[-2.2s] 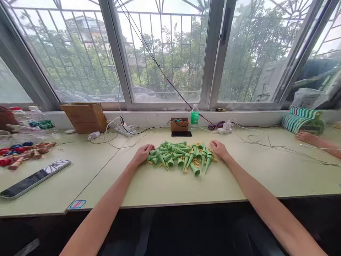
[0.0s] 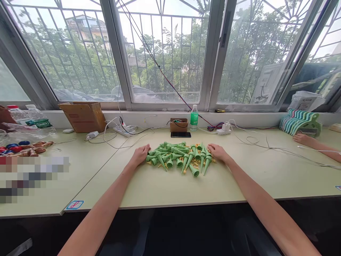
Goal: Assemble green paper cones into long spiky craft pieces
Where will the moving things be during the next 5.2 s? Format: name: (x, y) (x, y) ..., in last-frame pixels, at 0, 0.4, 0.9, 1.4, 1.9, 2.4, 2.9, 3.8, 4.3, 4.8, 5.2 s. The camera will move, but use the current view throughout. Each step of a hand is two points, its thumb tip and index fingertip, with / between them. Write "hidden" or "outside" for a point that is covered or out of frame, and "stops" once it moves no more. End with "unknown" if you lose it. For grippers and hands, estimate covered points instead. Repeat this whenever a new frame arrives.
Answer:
green paper cone: (194, 171) (194, 171) (194, 171) (190, 168) (186, 166) (182, 164) (179, 167) (173, 167) (173, 167) hidden hidden
left hand: (150, 145)/(152, 151) (150, 145)/(152, 151) (150, 144)/(152, 150) (170, 153)/(170, 151) (180, 166)/(185, 161) (183, 171)/(186, 162) (186, 176)/(184, 164) (175, 164)/(179, 164) (174, 164)/(178, 164) (186, 172)/(181, 172) (178, 165)/(179, 168)
right hand: (209, 147)/(207, 147) (209, 147)/(206, 147) (209, 146)/(207, 146) (180, 167)/(177, 162) (183, 165)/(180, 164) (186, 159)/(185, 159) (190, 157)/(188, 157) (192, 156)/(191, 156) (191, 159)/(189, 155) (190, 155)/(189, 151) (177, 159)/(177, 151)

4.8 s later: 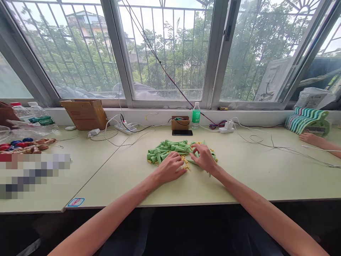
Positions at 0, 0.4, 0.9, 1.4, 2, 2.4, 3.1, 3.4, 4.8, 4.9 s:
green paper cone: hidden hidden hidden hidden (181, 152) (176, 144) (176, 145) (176, 145) (178, 143) (178, 142)
left hand: (187, 170)/(183, 170) (179, 163)/(180, 165) (180, 160)/(180, 164) (176, 151)/(180, 147) (182, 153)/(186, 147) (178, 146)/(179, 144) (180, 148)/(181, 149) stops
right hand: (191, 153)/(190, 149) (179, 157)/(178, 149) (181, 157)/(180, 149) (182, 153)/(182, 146) (184, 151)/(186, 149) (189, 145)/(188, 148) (186, 156)/(186, 159) (189, 160)/(186, 164) (184, 156)/(183, 157) (184, 153)/(184, 156)

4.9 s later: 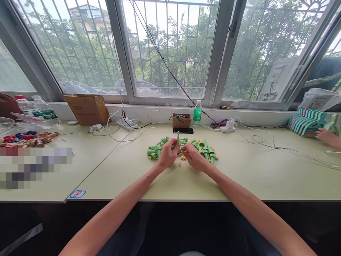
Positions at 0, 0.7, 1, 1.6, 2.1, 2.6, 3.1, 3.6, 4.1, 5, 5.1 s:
green paper cone: (178, 140) (178, 140) (180, 141) (181, 142) (182, 144) (181, 146) (179, 142) (180, 143) (181, 146) stops
left hand: (181, 144)/(181, 145) (182, 144)/(182, 144) (183, 146)/(183, 146) (182, 147)/(181, 149) (183, 148)/(184, 147) (185, 149)/(185, 150) (181, 145)/(180, 146) (183, 148)/(182, 148) (184, 150)/(184, 149) stops

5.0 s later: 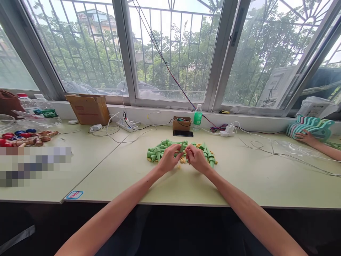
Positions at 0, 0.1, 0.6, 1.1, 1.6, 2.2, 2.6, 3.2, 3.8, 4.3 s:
left hand: (183, 153)/(182, 153) (183, 153)/(183, 153) (183, 151)/(183, 150) (184, 153)/(185, 151) (182, 148)/(182, 146) (184, 150)/(185, 146) (187, 156)/(186, 146) (185, 155)/(185, 150) (185, 154)/(184, 154) (180, 146)/(183, 155)

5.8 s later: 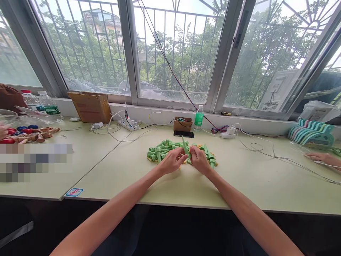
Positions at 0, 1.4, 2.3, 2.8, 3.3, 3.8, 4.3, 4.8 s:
left hand: (188, 156)/(185, 158) (185, 156)/(189, 152) (184, 148)/(187, 149) (184, 147)/(186, 150) (187, 152)/(186, 148) (189, 157)/(187, 150) (186, 152)/(184, 148) (186, 153)/(185, 149)

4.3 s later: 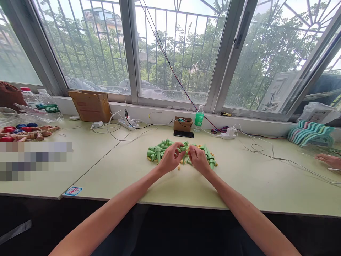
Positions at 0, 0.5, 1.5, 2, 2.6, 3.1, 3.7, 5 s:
left hand: (185, 152)/(184, 148) (186, 153)/(184, 149) (185, 152)/(184, 146) (183, 147)/(183, 153) (179, 142)/(183, 159) (182, 146)/(182, 161) (187, 155)/(182, 157) (189, 156)/(187, 157)

